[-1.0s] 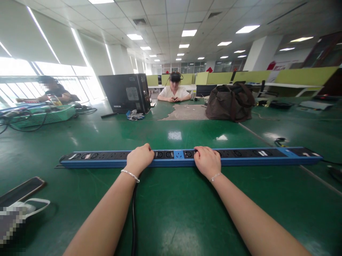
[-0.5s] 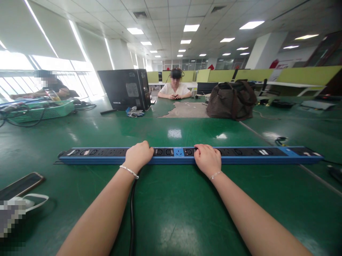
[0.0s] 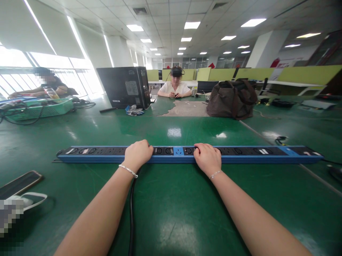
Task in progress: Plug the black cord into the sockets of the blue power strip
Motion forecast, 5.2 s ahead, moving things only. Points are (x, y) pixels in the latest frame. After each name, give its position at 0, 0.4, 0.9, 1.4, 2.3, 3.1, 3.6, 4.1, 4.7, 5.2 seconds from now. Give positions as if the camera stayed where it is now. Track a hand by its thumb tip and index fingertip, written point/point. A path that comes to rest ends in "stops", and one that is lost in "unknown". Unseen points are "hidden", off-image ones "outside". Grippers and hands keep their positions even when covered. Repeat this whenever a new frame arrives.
black power cord with plug: (131, 205) (120, 190) (132, 192) (162, 195) (189, 192) (181, 194) (182, 190) (181, 189) (187, 185) (211, 190)
left hand: (150, 147)/(148, 150) (129, 125)/(130, 128) (154, 139)/(156, 139) (177, 147)/(173, 144) (168, 159)/(163, 143) (170, 159)/(163, 146) (173, 157)/(169, 146) stops
right hand: (198, 149)/(194, 147) (197, 149)/(194, 147) (197, 149)/(194, 147) (184, 146)/(182, 142) (187, 148)/(183, 143) (179, 152)/(178, 147) (178, 150)/(177, 147) (179, 151)/(178, 147) (184, 142)/(183, 137) (206, 145)/(204, 143)

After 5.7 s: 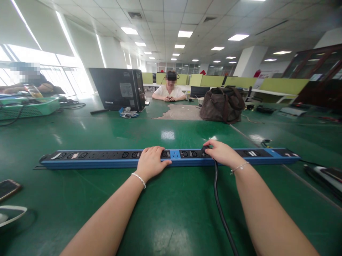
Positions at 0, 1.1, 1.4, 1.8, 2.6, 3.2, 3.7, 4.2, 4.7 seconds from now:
black power cord with plug: (216, 198) (214, 196) (214, 196) (213, 197) (213, 197) (231, 195) (244, 196) (254, 197) (263, 199)
right hand: (206, 150)/(204, 148) (205, 152)/(202, 150) (204, 152)/(202, 150) (203, 152)/(202, 150) (204, 152)/(201, 149) (223, 136)/(222, 133) (231, 140)/(230, 137) unknown

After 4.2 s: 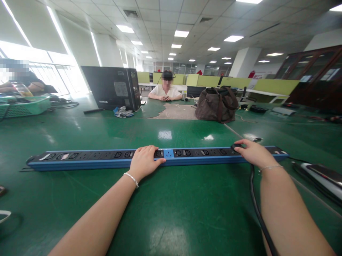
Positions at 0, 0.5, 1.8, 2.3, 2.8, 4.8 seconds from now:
black power cord with plug: (245, 194) (254, 196) (253, 201) (251, 200) (250, 197) (282, 202)

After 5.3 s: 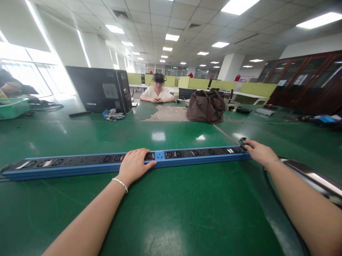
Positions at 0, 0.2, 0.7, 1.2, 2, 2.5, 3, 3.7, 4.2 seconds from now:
black power cord with plug: (271, 191) (272, 191) (271, 189) (268, 192) (263, 190) (263, 189) (263, 190) (283, 184) (279, 188)
right hand: (245, 145)/(244, 144) (245, 145)/(244, 144) (246, 145)/(245, 144) (242, 147)/(243, 146) (242, 146)/(242, 146) (242, 146)/(242, 146) (243, 146)/(242, 146) (268, 128)/(268, 127) (260, 141)/(257, 139)

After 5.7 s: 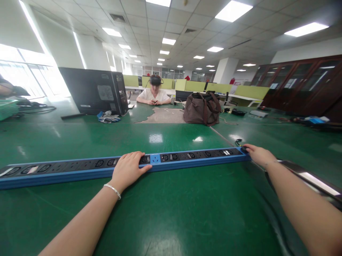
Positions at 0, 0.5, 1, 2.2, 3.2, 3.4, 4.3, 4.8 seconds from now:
black power cord with plug: (270, 186) (270, 187) (270, 188) (268, 186) (268, 187) (248, 184) (219, 152) (219, 151)

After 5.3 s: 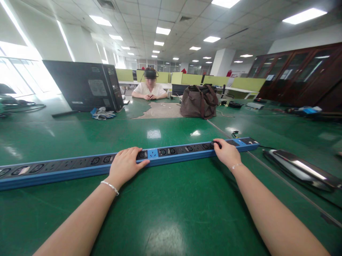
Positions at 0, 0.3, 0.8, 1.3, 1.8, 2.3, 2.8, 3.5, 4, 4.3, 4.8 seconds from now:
black power cord with plug: (216, 144) (217, 144) (217, 145) (236, 170) (234, 173) (231, 173) (183, 147) (183, 147) (202, 179) stops
right hand: (215, 144)/(214, 141) (216, 144)/(215, 141) (216, 144)/(214, 141) (223, 136)/(222, 132) (218, 138)/(216, 135) (212, 140)/(210, 137) (186, 146)/(183, 143) (183, 147)/(184, 145) (182, 145)/(182, 146) stops

